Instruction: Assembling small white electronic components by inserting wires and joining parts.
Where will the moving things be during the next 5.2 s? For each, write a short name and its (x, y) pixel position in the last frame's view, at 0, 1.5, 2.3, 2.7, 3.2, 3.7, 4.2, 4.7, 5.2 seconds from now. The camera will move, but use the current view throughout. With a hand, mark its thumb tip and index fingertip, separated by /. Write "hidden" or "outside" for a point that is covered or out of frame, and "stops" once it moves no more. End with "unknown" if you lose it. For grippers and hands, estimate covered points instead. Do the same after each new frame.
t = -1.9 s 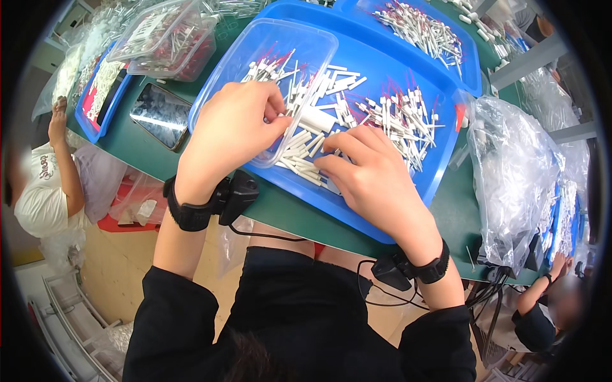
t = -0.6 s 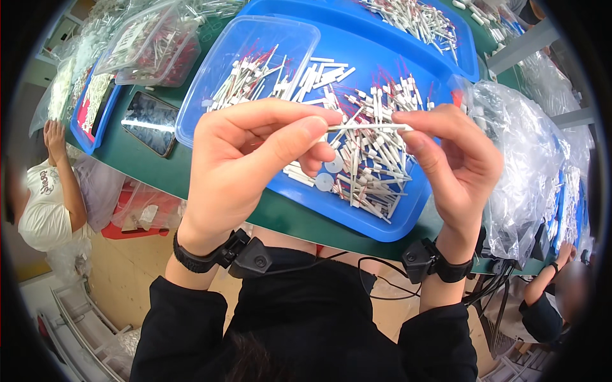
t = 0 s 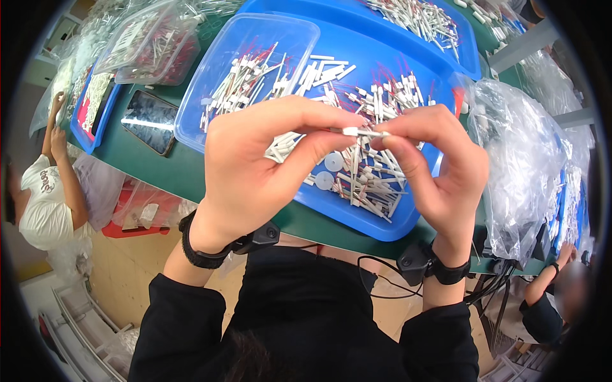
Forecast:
white pin component with red wires: hidden (250, 106) (296, 109) (321, 113) (343, 146) (348, 148) hidden hidden hidden
short white sleeve: hidden hidden (361, 117) (398, 120) (369, 148) (360, 147) hidden hidden hidden
left hand: (327, 135)/(346, 117) (248, 114)/(243, 103) (263, 114)/(270, 97) (273, 123)/(288, 105) (302, 141)/(326, 131) (320, 147)/(337, 137) (255, 113)/(256, 102) (263, 108)/(259, 102) (232, 82)/(241, 90)
right hand: (381, 141)/(383, 129) (321, 173)/(314, 162) (371, 129)/(359, 108) (406, 131)/(391, 107) (387, 153)/(375, 137) (368, 149)/(369, 135) (383, 120)/(397, 98) (315, 171)/(307, 163) (342, 142)/(352, 145)

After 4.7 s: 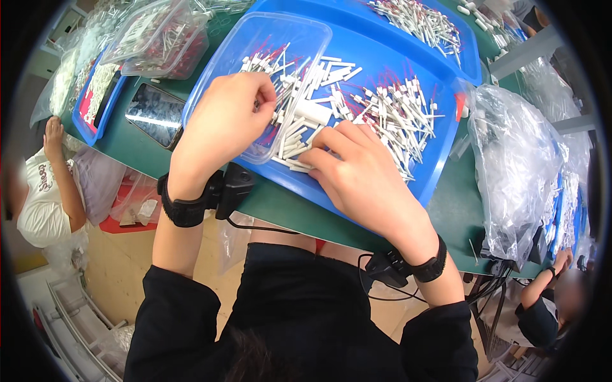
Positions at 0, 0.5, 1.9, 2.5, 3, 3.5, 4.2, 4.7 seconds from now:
white pin component with red wires: hidden (264, 68) (309, 91) (319, 98) (334, 110) (354, 141) (348, 148) (364, 159)
short white sleeve: hidden (350, 133) (394, 118) (377, 131) (369, 130) (373, 146) hidden hidden
left hand: (271, 105)/(267, 99) (243, 78)/(251, 86) (246, 75)/(274, 41) (250, 83)/(279, 44) (296, 101)/(315, 72) (323, 136)/(335, 128) (321, 146)/(332, 136) (327, 146)/(337, 142)
right hand: (320, 170)/(313, 161) (350, 141)/(359, 144) (401, 131)/(392, 116) (379, 139)/(373, 123) (368, 138)/(367, 124) (376, 147)/(374, 137) (375, 156)/(372, 139) (359, 163)/(365, 142)

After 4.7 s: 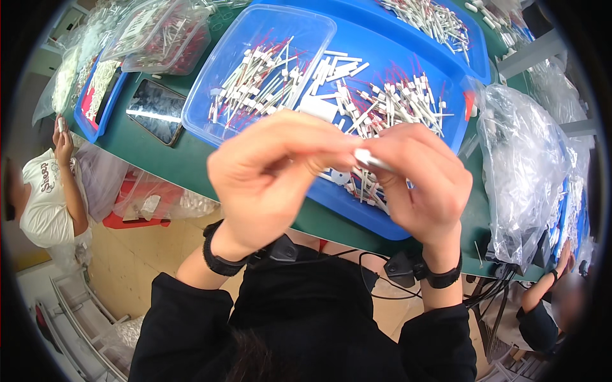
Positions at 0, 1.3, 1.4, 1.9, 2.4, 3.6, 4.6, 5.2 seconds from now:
white pin component with red wires: hidden hidden hidden hidden (320, 108) (352, 147) (380, 114) hidden
short white sleeve: hidden hidden hidden (332, 131) (380, 130) hidden hidden hidden
left hand: (331, 145)/(341, 141) (261, 110)/(261, 99) (259, 107)/(260, 95) (255, 95)/(254, 88) (268, 116)/(276, 101) (341, 146)/(339, 133) (287, 106)/(297, 85) (262, 106)/(255, 101)
right hand: (364, 162)/(371, 141) (322, 168)/(316, 155) (319, 167)/(315, 157) (344, 139)/(348, 133) (382, 134)/(371, 111) (367, 153)/(372, 141) (370, 131)/(381, 111) (329, 171)/(324, 161)

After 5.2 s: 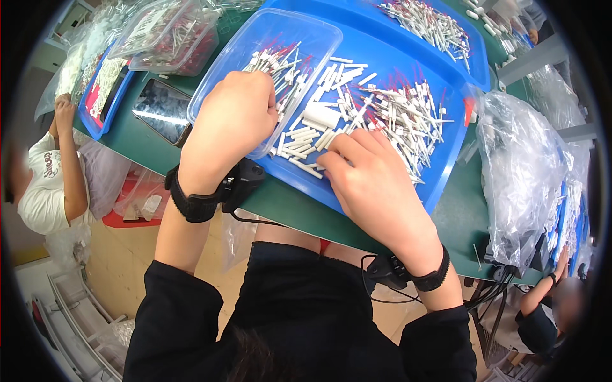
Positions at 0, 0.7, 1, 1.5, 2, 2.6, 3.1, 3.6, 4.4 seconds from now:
white pin component with red wires: hidden (249, 72) (349, 131) (353, 139) (362, 146) (364, 160) (364, 162) hidden hidden
short white sleeve: hidden (378, 121) (410, 127) (389, 140) (404, 151) hidden hidden hidden hidden
left hand: (269, 109)/(262, 103) (242, 73)/(240, 60) (311, 139)/(320, 123) (312, 139)/(323, 130) (315, 147)/(326, 136) (337, 158)/(347, 146) (339, 162)/(348, 151) (264, 96)/(261, 82) (277, 69)/(272, 65)
right hand: (334, 174)/(329, 164) (380, 125)/(382, 127) (410, 130)/(403, 114) (396, 150)/(397, 135) (406, 156)/(407, 142) (366, 164)/(375, 153) (369, 168)/(377, 155) (366, 144)/(366, 128) (332, 167)/(333, 162)

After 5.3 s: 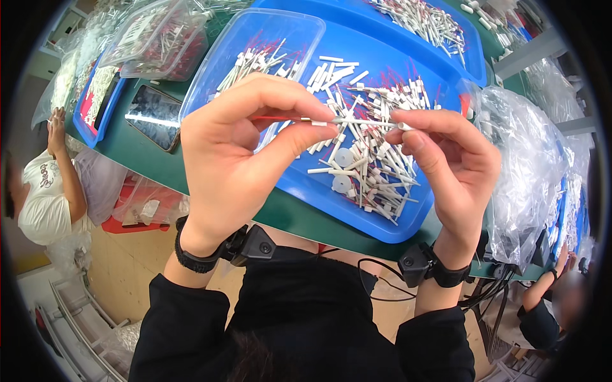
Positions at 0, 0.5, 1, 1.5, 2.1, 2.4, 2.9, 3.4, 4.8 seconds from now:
white pin component with red wires: (339, 121) (342, 125) (346, 130) (358, 144) (352, 152) hidden hidden hidden hidden
short white sleeve: (404, 126) (400, 134) (398, 140) (369, 144) hidden hidden hidden hidden hidden
white pin component with red wires: hidden hidden hidden hidden hidden hidden hidden (349, 92) (351, 152)
short white sleeve: hidden hidden hidden hidden hidden hidden hidden (389, 120) (366, 150)
left hand: (312, 134)/(320, 114) (314, 133)/(321, 114) (314, 133)/(318, 118) (330, 146)/(338, 135) (323, 151)/(338, 121) (260, 95)/(256, 86) (261, 101)/(257, 96) (291, 110)/(308, 90) (320, 152)/(338, 138)
right hand: (406, 139)/(397, 113) (404, 143)/(395, 123) (402, 146)/(392, 126) (376, 145)/(378, 137) (362, 158)/(364, 121) (354, 153)/(346, 122) (331, 169)/(322, 160) (387, 124)/(389, 102) (364, 156)/(375, 146)

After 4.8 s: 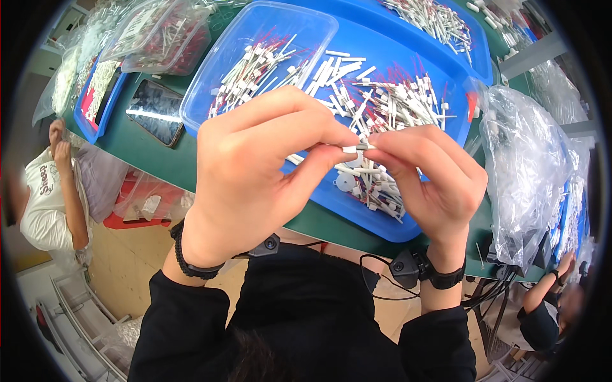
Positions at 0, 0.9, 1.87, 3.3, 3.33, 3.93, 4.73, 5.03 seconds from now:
white pin component with red wires: (356, 148) (344, 158) hidden hidden hidden hidden hidden hidden
short white sleeve: (371, 146) (357, 158) hidden hidden hidden hidden hidden hidden
white pin component with red wires: hidden hidden (274, 86) (346, 148) (345, 149) hidden hidden hidden
short white sleeve: hidden hidden (314, 165) (356, 147) (356, 148) hidden hidden hidden
white pin component with red wires: hidden hidden hidden hidden hidden hidden (351, 114) (361, 123)
short white sleeve: hidden hidden hidden hidden hidden (298, 162) (397, 125) (406, 127)
left hand: (324, 148)/(342, 133) (324, 161)/(339, 136) (268, 93)/(267, 81) (321, 149)/(329, 134) (322, 150)/(328, 134) (253, 108)/(251, 100) (307, 122)/(318, 105) (312, 124)/(324, 110)
right hand: (370, 151)/(380, 142) (355, 166)/(360, 154) (329, 170)/(320, 161) (353, 149)/(356, 128) (353, 150)/(357, 126) (321, 169)/(309, 155) (400, 130)/(388, 109) (407, 132)/(396, 114)

